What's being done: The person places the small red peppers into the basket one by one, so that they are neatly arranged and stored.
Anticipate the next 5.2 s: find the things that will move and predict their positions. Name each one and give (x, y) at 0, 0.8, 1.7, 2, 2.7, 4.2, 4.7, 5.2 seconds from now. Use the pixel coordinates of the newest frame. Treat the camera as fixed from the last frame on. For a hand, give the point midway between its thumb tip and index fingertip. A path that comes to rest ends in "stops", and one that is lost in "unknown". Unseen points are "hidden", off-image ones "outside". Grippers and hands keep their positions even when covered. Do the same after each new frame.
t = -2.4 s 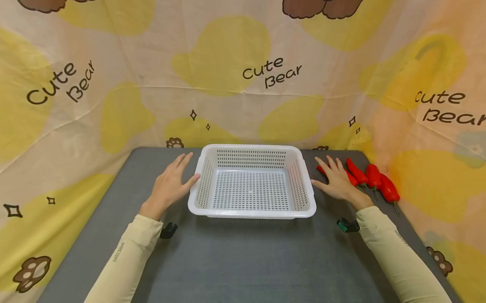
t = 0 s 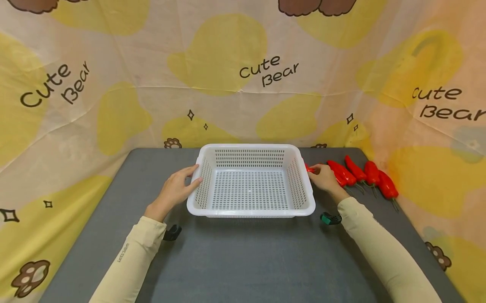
small red pepper: (311, 170) (318, 150) (311, 145) (305, 147) (287, 149) (244, 157) (240, 160) (232, 166)
right hand: (306, 171) (321, 154) (309, 147) (302, 150) (285, 150) (241, 159) (236, 163) (228, 169)

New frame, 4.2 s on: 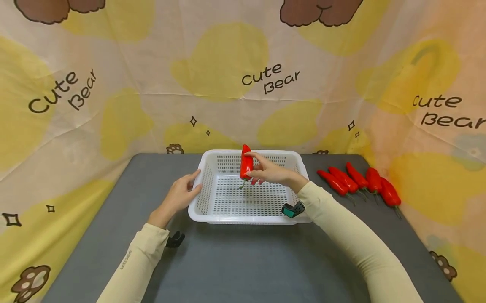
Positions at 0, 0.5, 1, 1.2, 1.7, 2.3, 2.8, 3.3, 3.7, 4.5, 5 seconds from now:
small red pepper: (246, 162) (241, 166) (234, 171) (232, 174) (224, 183) (220, 190) (216, 191) (219, 191) stops
right hand: (243, 164) (237, 168) (230, 174) (227, 177) (219, 187) (213, 192) (209, 196) (213, 193) (217, 191) (233, 173) (247, 162)

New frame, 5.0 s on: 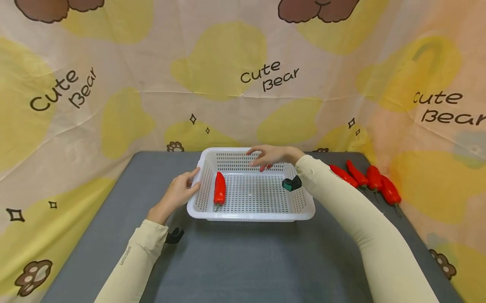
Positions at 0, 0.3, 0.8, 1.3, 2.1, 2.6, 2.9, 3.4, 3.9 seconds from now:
right hand: (245, 159) (257, 154) (275, 149) (294, 150) (319, 157) (328, 165) (329, 172) (328, 175) (326, 178)

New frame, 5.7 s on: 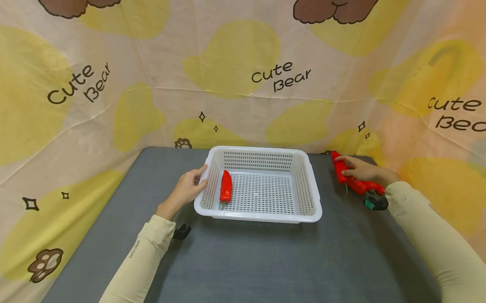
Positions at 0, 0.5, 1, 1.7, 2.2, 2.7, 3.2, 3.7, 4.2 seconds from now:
small red pepper: (340, 167) (339, 165) (334, 159) (324, 159) (314, 157) (303, 156) (290, 154) (273, 158) (259, 164)
right hand: (336, 167) (336, 164) (330, 159) (320, 159) (310, 156) (299, 155) (287, 153) (271, 157) (256, 164)

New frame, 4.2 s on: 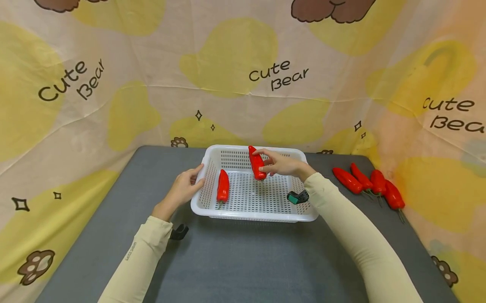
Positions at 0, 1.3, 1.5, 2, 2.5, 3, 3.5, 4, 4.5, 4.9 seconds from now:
small red pepper: (257, 163) (238, 181) (238, 183) (236, 184) (233, 187) stops
right hand: (253, 163) (233, 181) (233, 183) (231, 186) (231, 187) (230, 188) (233, 178) (244, 165) (262, 155) (278, 151)

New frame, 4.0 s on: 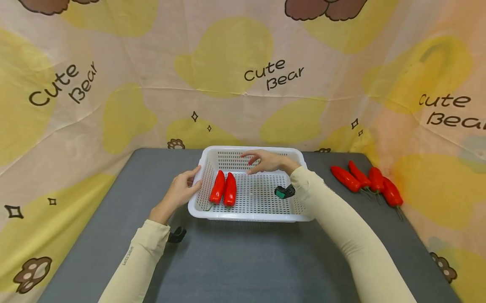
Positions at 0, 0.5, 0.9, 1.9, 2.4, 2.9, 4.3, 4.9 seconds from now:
small red pepper: (346, 178) (346, 178) (346, 178) (346, 178) (346, 178) (344, 175) (337, 166) (330, 157)
right hand: (241, 165) (259, 155) (275, 151) (322, 160) (338, 169) (338, 177) (333, 164) (327, 155)

